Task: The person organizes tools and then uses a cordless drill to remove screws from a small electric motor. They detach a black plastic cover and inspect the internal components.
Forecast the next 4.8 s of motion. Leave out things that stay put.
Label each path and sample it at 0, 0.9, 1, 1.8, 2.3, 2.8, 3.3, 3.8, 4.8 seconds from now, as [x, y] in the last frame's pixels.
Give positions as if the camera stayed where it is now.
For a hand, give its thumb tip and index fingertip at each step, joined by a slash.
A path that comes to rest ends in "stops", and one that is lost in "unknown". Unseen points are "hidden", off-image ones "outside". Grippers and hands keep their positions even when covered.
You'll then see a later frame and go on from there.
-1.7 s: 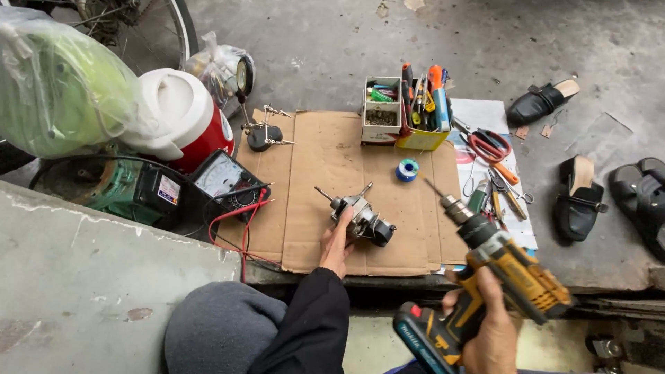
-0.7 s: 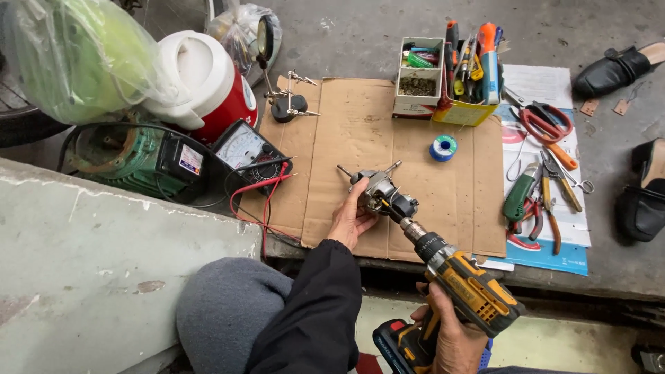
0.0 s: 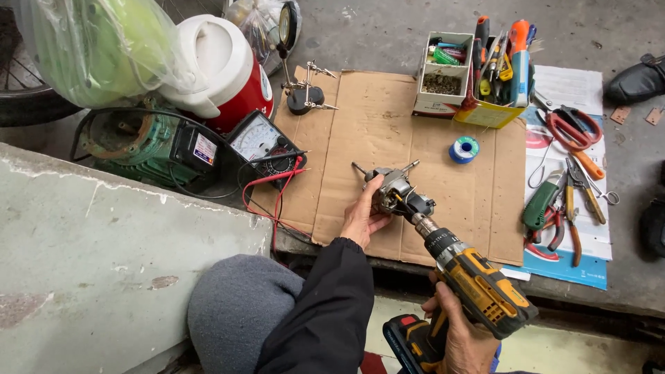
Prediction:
yellow and black cordless drill: [473, 289] [464, 279] [464, 278] [466, 272] [469, 270] [465, 274] [468, 273] [462, 277] [462, 274]
right hand: [441, 288]/[455, 271] [434, 282]/[448, 267] [435, 284]/[445, 270] [440, 285]/[447, 272] [435, 278]/[439, 269] [434, 280]/[437, 274] [436, 281]/[440, 273] [429, 287]/[433, 275] [429, 285]/[433, 274]

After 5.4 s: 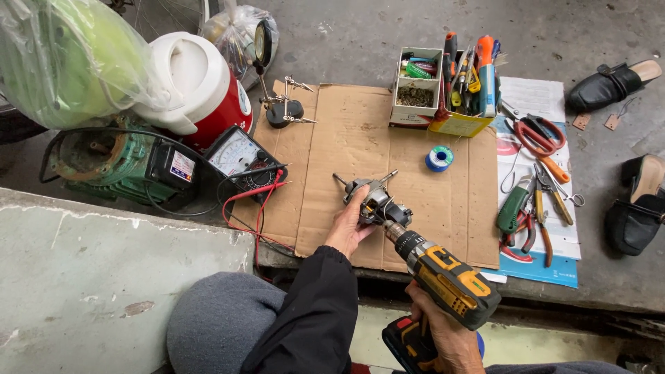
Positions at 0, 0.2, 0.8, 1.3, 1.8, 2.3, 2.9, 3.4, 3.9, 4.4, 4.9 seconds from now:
yellow and black cordless drill: [445, 280] [444, 282] [473, 276] [462, 272] [461, 272] [459, 272] [472, 266] [467, 266] stops
right hand: [412, 292]/[415, 284] [412, 295]/[414, 282] [439, 281]/[441, 262] [432, 275]/[435, 258] [428, 275]/[433, 256] [429, 274]/[435, 254] [447, 261]/[444, 254] [440, 267]/[439, 257] stops

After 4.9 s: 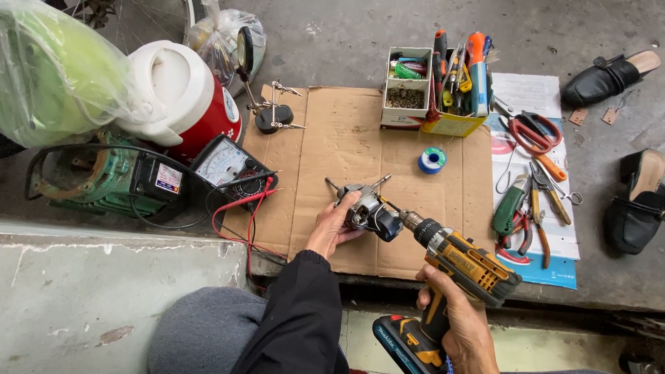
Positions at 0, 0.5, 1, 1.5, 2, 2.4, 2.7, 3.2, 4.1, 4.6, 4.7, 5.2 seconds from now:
yellow and black cordless drill: [457, 270] [460, 274] [474, 284] [465, 287] [461, 287] [461, 288] [465, 288] [465, 287] [465, 292] [470, 306] [467, 305] [455, 292]
small metal electric motor: [367, 208] [369, 208] [369, 209] [372, 195] [363, 149] [357, 147] [354, 168] [371, 199] [371, 206] [362, 204] [363, 204] [367, 197]
left hand: [355, 196]/[357, 204] [357, 195]/[359, 202] [357, 197]/[357, 201] [370, 188]/[356, 188] [380, 161]/[344, 138] [375, 160]/[337, 136] [362, 181]/[341, 148] [369, 218]/[359, 176] [369, 219]/[361, 220] [364, 189]/[338, 172] [365, 189]/[341, 168] [354, 175]/[342, 168]
right hand: [428, 270]/[430, 261] [430, 277]/[432, 262] [445, 283]/[448, 268] [433, 285]/[437, 279] [429, 287]/[433, 283] [429, 286]/[434, 282] [433, 286]/[437, 283] [433, 286]/[436, 283] [432, 289]/[440, 284] [438, 308]/[442, 291] [435, 308]/[439, 291] [421, 294]/[432, 270]

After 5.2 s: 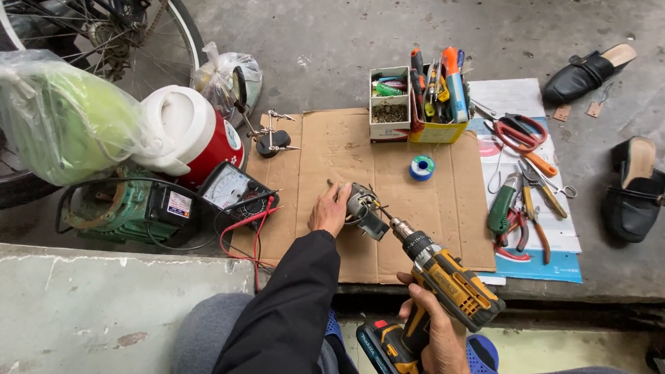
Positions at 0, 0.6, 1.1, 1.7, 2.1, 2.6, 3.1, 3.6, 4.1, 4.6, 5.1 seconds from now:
yellow and black cordless drill: [447, 285] [433, 274] [434, 274] [431, 277] [436, 275] [440, 275] [437, 272] [435, 273] [435, 274] [450, 286] [435, 292]
left hand: [348, 187]/[338, 183] [346, 191]/[338, 188] [346, 192]/[338, 191] [345, 194]/[337, 192] [344, 194]/[338, 192] [344, 198]/[340, 195] [343, 197]/[339, 193] [349, 207]/[338, 192] [348, 207]/[338, 193] [349, 206]/[338, 194] [351, 203]/[336, 193]
right hand: [414, 289]/[425, 267] [403, 279]/[412, 261] [404, 279]/[413, 260] [402, 281]/[413, 262] [406, 278]/[410, 263] [412, 278]/[411, 270] [409, 277]/[408, 273] [405, 277]/[408, 266] [405, 277]/[409, 266] [421, 289]/[420, 278] [405, 301]/[407, 283]

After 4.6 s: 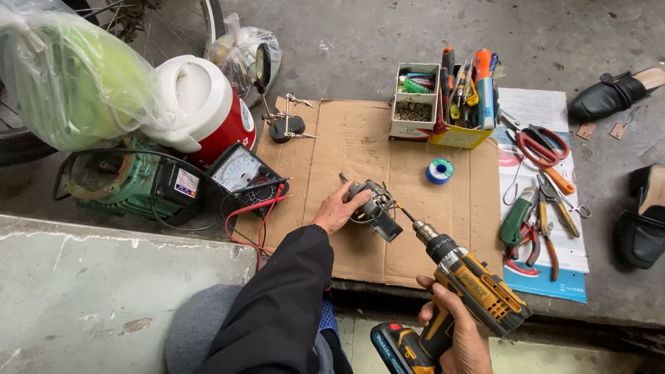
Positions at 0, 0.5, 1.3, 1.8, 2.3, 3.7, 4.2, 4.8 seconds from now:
yellow and black cordless drill: [470, 287] [454, 291] [442, 288] [439, 280] [443, 285] [442, 277] stops
right hand: [439, 288]/[438, 276] [422, 298]/[425, 279] [412, 297]/[414, 280] [412, 287]/[410, 277] [415, 293]/[416, 278] [414, 284]/[415, 272] stops

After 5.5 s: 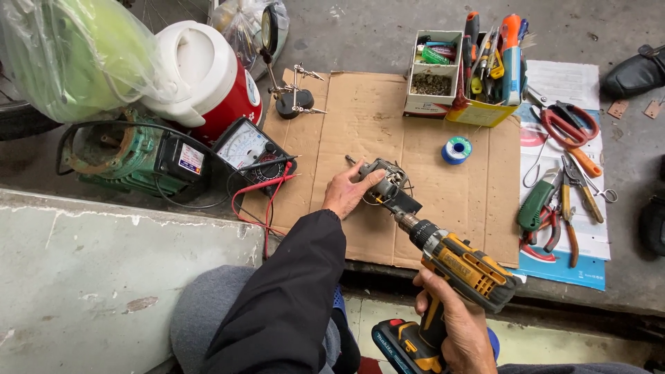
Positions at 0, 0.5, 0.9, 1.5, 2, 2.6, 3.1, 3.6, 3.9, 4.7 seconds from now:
yellow and black cordless drill: [457, 269] [458, 270] [457, 270] [469, 281] outside [598, 219] [587, 204] stops
left hand: [381, 176]/[362, 163] [381, 176]/[363, 164] [381, 176]/[363, 163] [383, 175]/[364, 162] [388, 175]/[365, 161] [396, 176]/[366, 167] [398, 174]/[368, 166] [386, 174]/[367, 162] stops
right hand: [427, 275]/[427, 264] [427, 275]/[426, 265] [426, 276]/[425, 266] [436, 289]/[437, 271] outside [573, 205]/[565, 206] [513, 217]/[528, 211] [411, 193]/[416, 191] [406, 196]/[414, 192] [413, 188]/[416, 190]

